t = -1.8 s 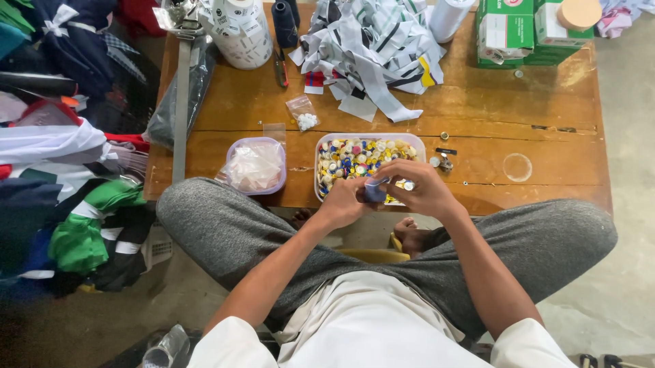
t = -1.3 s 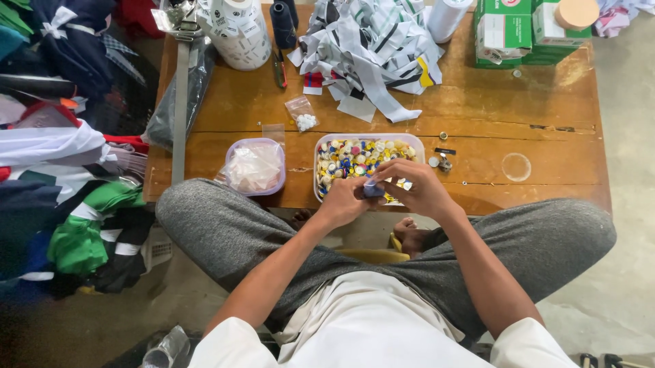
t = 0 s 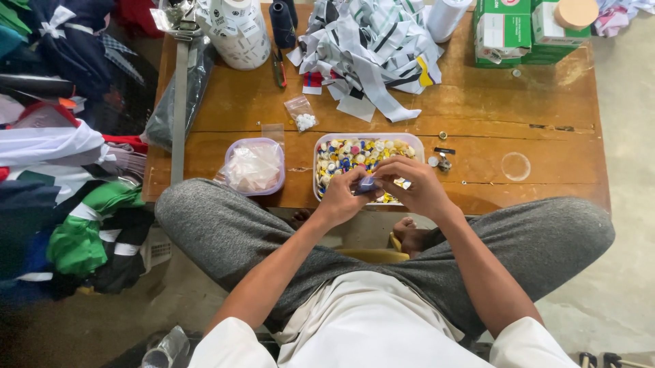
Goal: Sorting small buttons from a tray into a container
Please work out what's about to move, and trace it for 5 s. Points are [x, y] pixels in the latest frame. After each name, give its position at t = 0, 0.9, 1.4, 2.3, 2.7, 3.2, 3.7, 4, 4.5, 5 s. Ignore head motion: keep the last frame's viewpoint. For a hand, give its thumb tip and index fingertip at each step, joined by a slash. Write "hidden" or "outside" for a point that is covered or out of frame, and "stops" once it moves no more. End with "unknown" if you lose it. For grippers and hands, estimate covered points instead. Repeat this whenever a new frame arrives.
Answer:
small clear zip bag of blue buttons: [365, 185] [364, 182] [363, 183] [359, 174] [352, 173] [354, 174] [355, 174] [355, 175] [365, 181] [369, 179]
left hand: [385, 195]/[376, 186] [381, 186]/[382, 179] [380, 186]/[380, 183] [373, 170]/[372, 164] [372, 170]/[364, 167] [374, 174]/[367, 169] [374, 175]/[368, 169] [377, 176]/[370, 170] [384, 182]/[374, 181] [390, 184]/[371, 181]
right hand: [378, 181]/[373, 174] [378, 178]/[375, 174] [384, 169]/[379, 162] [380, 168]/[377, 162] [385, 158]/[382, 151] [383, 164]/[379, 154] [389, 149]/[382, 142] [382, 167]/[378, 156] [388, 169]/[384, 161] [383, 170]/[383, 162]

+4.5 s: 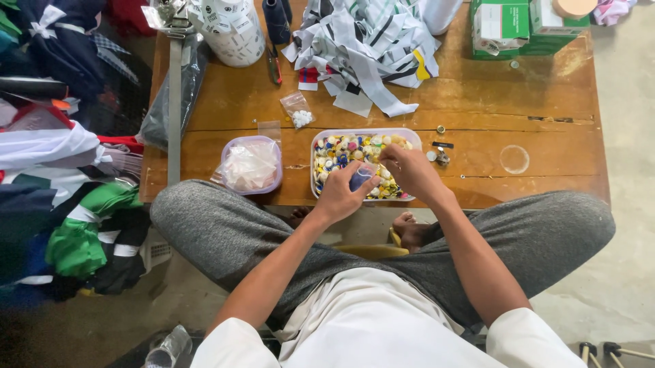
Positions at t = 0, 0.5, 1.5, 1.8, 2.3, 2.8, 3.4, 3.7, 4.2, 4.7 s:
left hand: [381, 178]/[371, 177] [387, 180]/[368, 177] [384, 180]/[374, 175] [384, 175]/[372, 164] [381, 181]/[367, 152] [380, 177]/[371, 164] [375, 170]/[367, 163] [375, 172]/[367, 158] stops
right hand: [385, 164]/[381, 157] [379, 166]/[380, 158] [374, 167]/[372, 161] [383, 156]/[381, 149] [379, 182]/[378, 169] [383, 173]/[379, 167] [387, 167]/[381, 160] stops

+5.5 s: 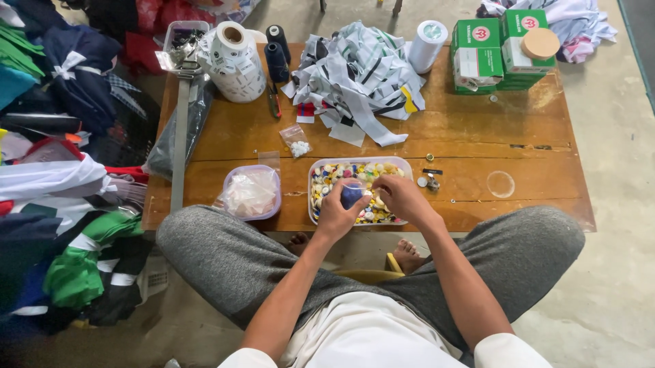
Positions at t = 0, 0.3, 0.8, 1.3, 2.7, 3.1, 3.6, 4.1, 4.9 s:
small clear zip bag of blue buttons: [351, 193] [352, 193] [351, 194] [346, 192] [341, 183] [337, 181] [337, 183] [343, 187] [347, 191]
left hand: [374, 196]/[361, 181] [371, 192]/[362, 191] [366, 193]/[362, 194] [358, 186]/[360, 191] [353, 190]/[345, 172] [349, 182]/[342, 175] [355, 182]/[343, 170] [361, 184]/[351, 174] [365, 188]/[359, 181]
right hand: [380, 193]/[374, 187] [376, 192]/[372, 185] [377, 191]/[372, 185] [377, 188]/[374, 180] [387, 177]/[380, 168] [366, 190]/[363, 182] [364, 192]/[367, 188] [371, 189]/[376, 186] [375, 190]/[373, 183]

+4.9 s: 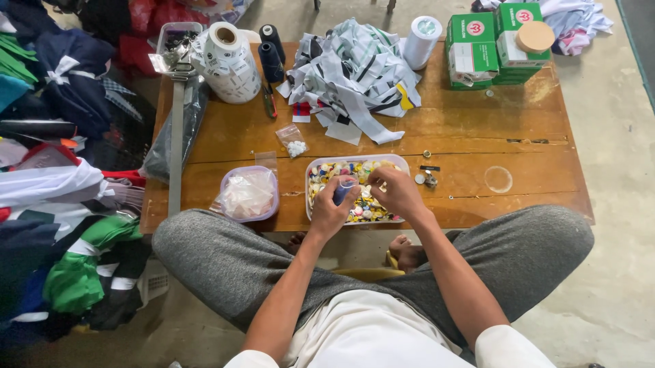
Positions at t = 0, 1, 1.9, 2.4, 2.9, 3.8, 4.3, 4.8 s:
small clear zip bag of blue buttons: [344, 190] [354, 197] [350, 185] [348, 184] [351, 186] [344, 184] [338, 185] [329, 184]
left hand: [362, 187]/[356, 180] [373, 200]/[366, 192] [362, 194]/[351, 173] [358, 192]/[349, 176] [364, 198]/[350, 178] [356, 188]/[351, 177] [353, 183]/[346, 174] [346, 179]/[337, 174]
right hand: [372, 189]/[370, 182] [363, 189]/[362, 180] [367, 200]/[361, 188] [372, 188]/[367, 181] [375, 189]/[370, 183] [375, 177]/[370, 170] [384, 176]/[376, 162] [363, 189]/[360, 183]

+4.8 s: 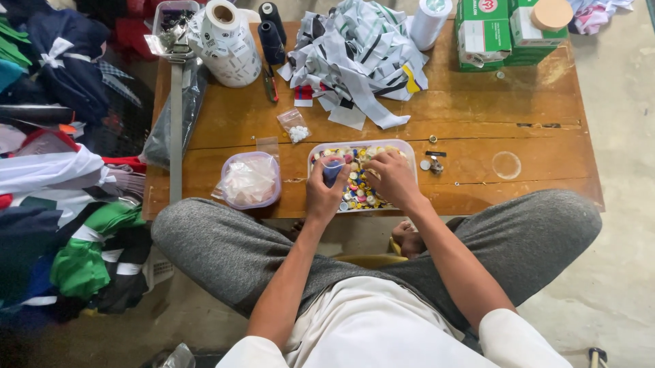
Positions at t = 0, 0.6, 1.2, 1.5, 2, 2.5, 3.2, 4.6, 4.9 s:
small clear zip bag of blue buttons: [332, 171] [336, 173] [351, 182] [354, 185] [342, 173] [346, 167] [341, 164] stops
left hand: [349, 166]/[340, 160] [358, 168]/[348, 163] [372, 184]/[356, 175] [376, 189]/[361, 181] [357, 178]/[347, 164] [359, 176]/[346, 156] [354, 170]/[344, 162] stops
right hand: [366, 176]/[364, 169] [373, 172]/[372, 165] [375, 161]/[373, 155] [363, 177]/[363, 170] [381, 169]/[378, 168] [410, 260]/[394, 241] [395, 251]/[398, 239] [391, 244]/[393, 235] [398, 243]/[398, 235]

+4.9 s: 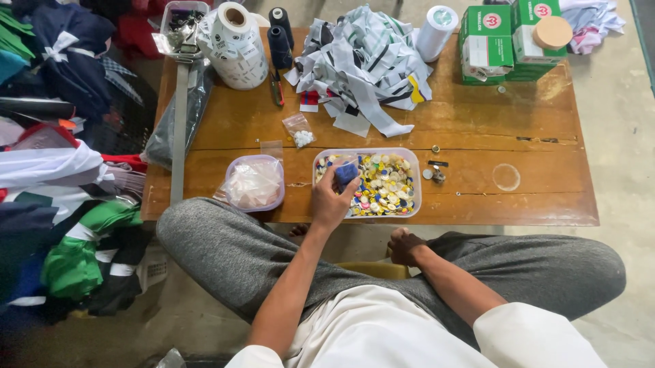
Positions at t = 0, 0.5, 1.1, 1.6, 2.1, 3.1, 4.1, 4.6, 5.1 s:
small clear zip bag of blue buttons: [346, 173] [347, 172] [346, 175] [343, 177] [345, 183] [341, 181] [337, 179] [354, 191] [353, 190]
left hand: [356, 179]/[348, 172] [358, 179]/[349, 171] [356, 181]/[348, 172] [355, 183]/[347, 172] [365, 184]/[351, 176] [362, 185]/[346, 171] [354, 179]/[342, 166] [374, 194]/[363, 186] [375, 189]/[365, 189]
right hand: [394, 254]/[394, 245] [389, 253]/[390, 247] [389, 263]/[389, 257] [366, 257]/[356, 253] [381, 186]/[378, 183] [387, 181]/[375, 165] [359, 197]/[359, 192] [367, 176]/[365, 171] [375, 173]/[375, 168]

